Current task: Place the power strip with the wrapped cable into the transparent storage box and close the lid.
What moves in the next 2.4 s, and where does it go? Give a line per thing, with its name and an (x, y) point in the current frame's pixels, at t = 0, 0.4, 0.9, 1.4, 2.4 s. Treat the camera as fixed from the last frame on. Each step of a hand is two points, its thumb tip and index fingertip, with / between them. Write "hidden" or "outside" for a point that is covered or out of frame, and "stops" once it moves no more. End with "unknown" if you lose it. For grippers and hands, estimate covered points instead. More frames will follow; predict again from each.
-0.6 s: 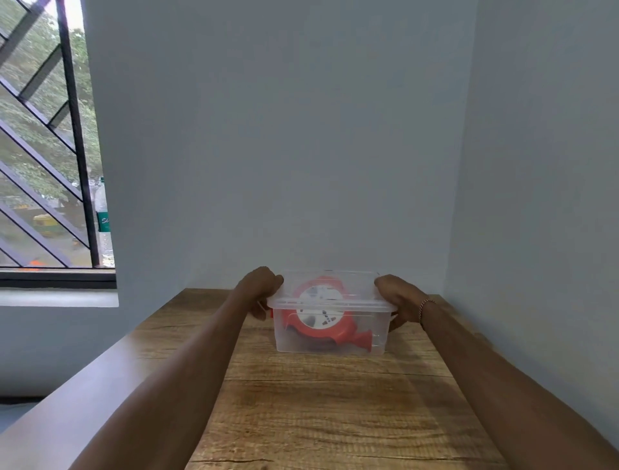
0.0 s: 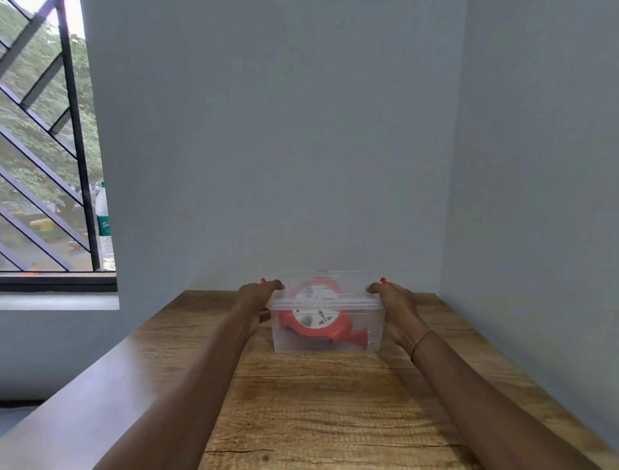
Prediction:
transparent lidded storage box with red latches: (325, 313) (324, 312) (325, 312) (333, 311) (415, 288)
left hand: (284, 288)/(277, 293) (283, 294)/(281, 288) (277, 292)/(282, 296) (316, 333)/(308, 285) (403, 293)/(406, 272)
right hand: (366, 291)/(369, 289) (375, 290)/(369, 284) (375, 288)/(368, 283) (340, 338)/(346, 288) (431, 305)/(429, 270)

